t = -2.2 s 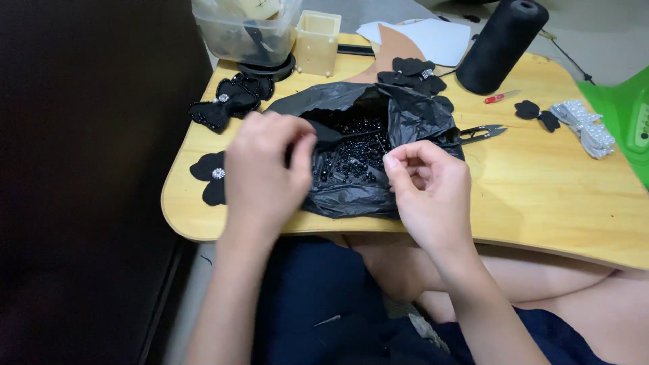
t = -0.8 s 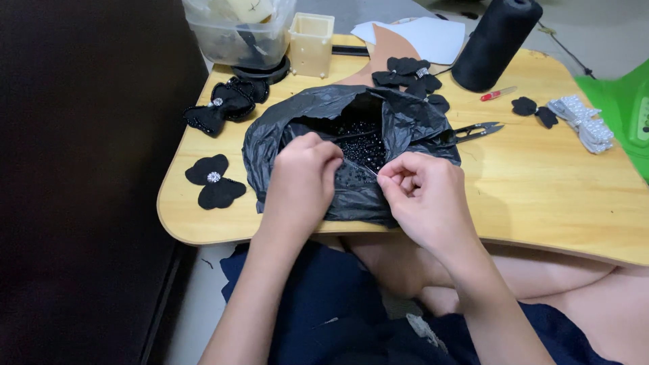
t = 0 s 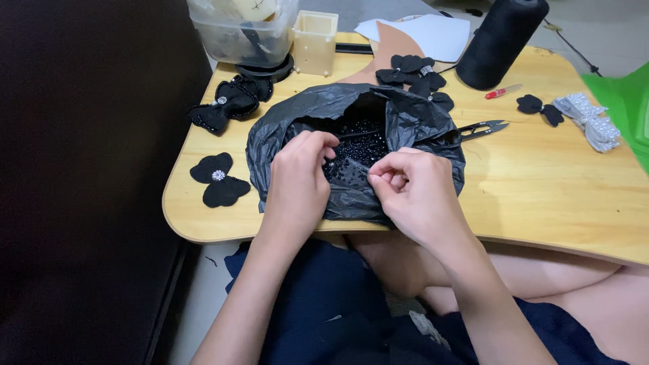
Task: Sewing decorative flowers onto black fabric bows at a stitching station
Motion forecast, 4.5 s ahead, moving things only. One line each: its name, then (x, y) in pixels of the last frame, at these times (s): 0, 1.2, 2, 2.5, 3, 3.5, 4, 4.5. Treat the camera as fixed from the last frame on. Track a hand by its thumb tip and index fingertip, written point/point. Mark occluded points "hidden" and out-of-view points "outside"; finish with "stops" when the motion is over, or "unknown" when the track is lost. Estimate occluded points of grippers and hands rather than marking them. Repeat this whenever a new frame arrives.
threaded sewing needle: (362, 170) (356, 171) (351, 170) (352, 173) (359, 167) (375, 162) (364, 174) (363, 179)
left hand: (318, 150)/(340, 147) (322, 150)/(337, 147) (324, 154)/(332, 148) (324, 153)/(333, 147) (323, 154)/(333, 148) (348, 173)/(354, 172) (326, 157)/(334, 151) (324, 158)/(333, 151)
right hand: (379, 180)/(370, 178) (370, 181)/(368, 183) (363, 177)/(352, 179) (364, 181)/(354, 181) (375, 177)/(366, 177) (390, 169)/(384, 168) (381, 181)/(373, 181) (376, 186)/(369, 189)

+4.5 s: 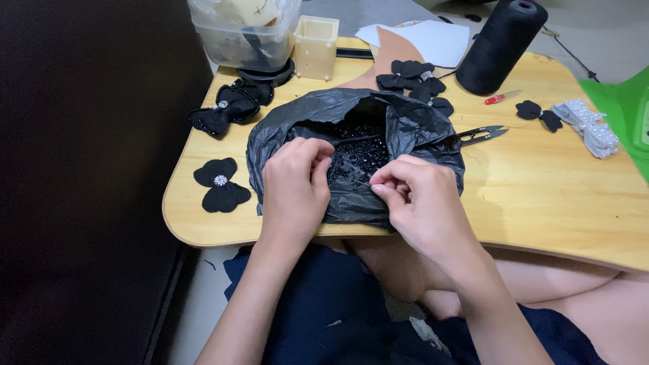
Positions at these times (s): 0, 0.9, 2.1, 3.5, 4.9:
threaded sewing needle: (364, 182) (353, 180) (344, 180) (344, 175) (335, 177)
left hand: (325, 161)/(334, 154) (307, 162)/(327, 151) (303, 171)/(326, 152) (304, 168)/(315, 147) (305, 168)/(317, 149)
right hand: (377, 189)/(370, 192) (368, 183)/(358, 187) (355, 185)/(349, 189) (353, 180)/(346, 184) (344, 181)/(338, 173)

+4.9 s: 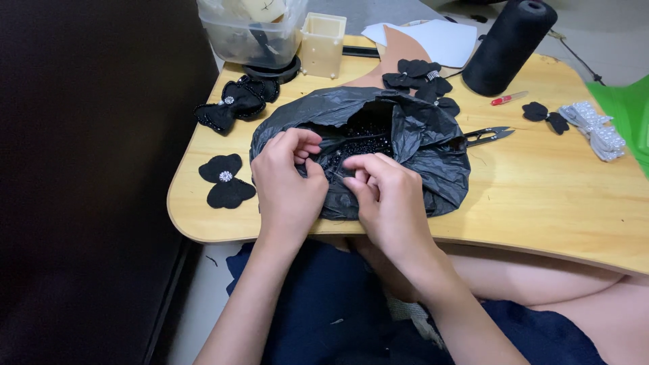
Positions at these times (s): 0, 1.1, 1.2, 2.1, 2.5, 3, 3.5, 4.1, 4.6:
threaded sewing needle: (339, 175) (342, 178) (341, 178) (337, 177) (351, 158) (369, 134) (366, 131) (396, 143) hidden
left hand: (309, 165)/(321, 147) (310, 164)/(322, 147) (310, 164)/(322, 147) (310, 164)/(322, 147) (310, 165)/(322, 149) (334, 143)/(343, 149) (375, 146)/(381, 131) (390, 148)/(404, 158) (404, 162)/(401, 172)
right hand: (347, 179)/(342, 171) (351, 181)/(347, 190) (350, 179)/(346, 188) (348, 181)/(339, 182) (345, 181)/(332, 181) (380, 152)/(374, 141) (375, 144)/(373, 138) (398, 145)/(410, 144) (485, 129)/(463, 139)

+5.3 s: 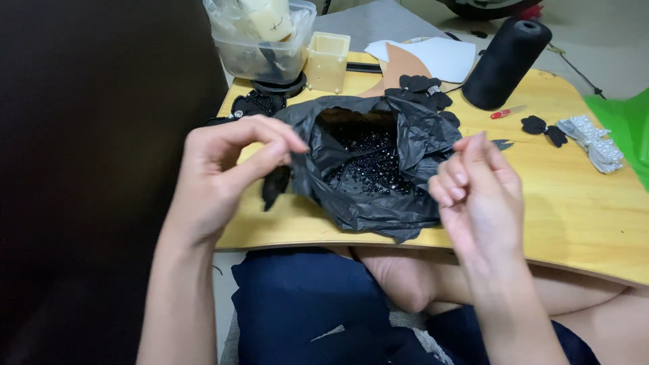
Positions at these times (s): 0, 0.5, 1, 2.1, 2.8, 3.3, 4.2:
black fabric bow with rhinestone center: (275, 180) (241, 170) (331, 181) (380, 176) (371, 193) (374, 202) (377, 190)
threaded sewing needle: hidden hidden hidden (394, 147) (392, 178) (391, 190) (398, 182)
left hand: (289, 153)/(297, 155) (233, 130)/(241, 137) (340, 136)/(346, 145) (394, 173)/(397, 187) (381, 174)/(392, 193) (386, 212)/(381, 207) (383, 191)/(382, 187)
right hand: (482, 137)/(462, 148) (411, 152)/(393, 166) (460, 136)/(440, 144) (397, 144)/(389, 186) (402, 184)/(400, 199) (401, 202)/(400, 205) (408, 190)/(409, 183)

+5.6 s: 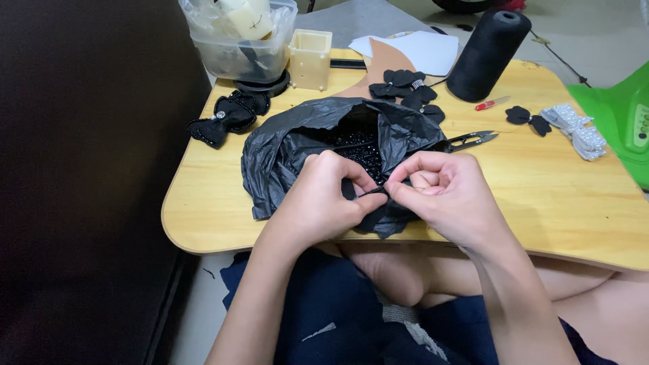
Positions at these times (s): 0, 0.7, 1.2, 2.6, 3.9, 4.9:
black fabric bow with rhinestone center: (362, 197) (363, 196) (362, 197) (353, 187) (307, 160) (346, 178)
threaded sewing needle: (383, 186) (384, 182) (386, 180) (411, 175) (383, 153) (379, 161)
left hand: (372, 200)/(371, 195) (371, 201)/(373, 192) (375, 192)/(378, 189) (368, 182)/(372, 182) (314, 148)/(316, 140) (365, 164)/(366, 156)
right hand: (390, 193)/(390, 185) (392, 191)/(388, 185) (393, 190)/(390, 185) (421, 180)/(414, 176) (391, 152)/(383, 157) (390, 179)/(386, 181)

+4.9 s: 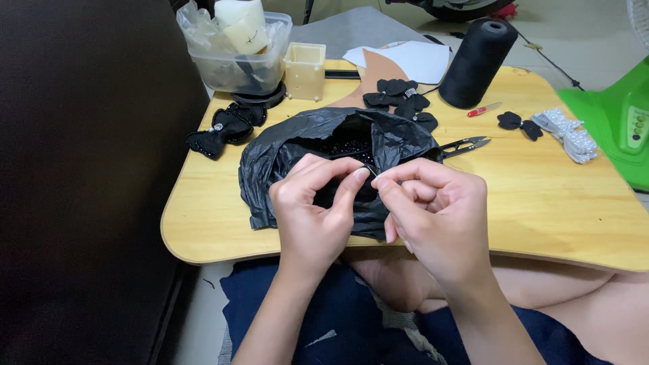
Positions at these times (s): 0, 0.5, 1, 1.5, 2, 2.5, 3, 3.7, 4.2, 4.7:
black fabric bow with rhinestone center: (340, 189) (339, 191) (339, 193) (342, 197) (323, 196) (304, 195) (352, 213) (343, 163) (349, 162) (338, 162)
threaded sewing needle: (372, 171) (371, 173) (369, 173) (367, 161) (371, 175) (375, 189) (379, 201) (375, 172) (378, 166) (382, 177)
left hand: (358, 175)/(359, 166) (360, 175)/(359, 166) (359, 178)/(360, 167) (359, 188)/(368, 175) (388, 202)/(393, 194) (325, 185)/(329, 177) (368, 210)/(372, 203) (352, 181)/(344, 150) (375, 172)/(375, 175) (369, 170)/(365, 177)
right hand: (383, 188)/(379, 191) (384, 191)/(378, 191) (377, 184)/(374, 192) (370, 181)/(380, 194) (434, 156)/(425, 153) (537, 137)/(526, 142) (384, 210)/(385, 219) (378, 177)/(381, 201) (383, 167)/(384, 198) (390, 176)/(394, 189)

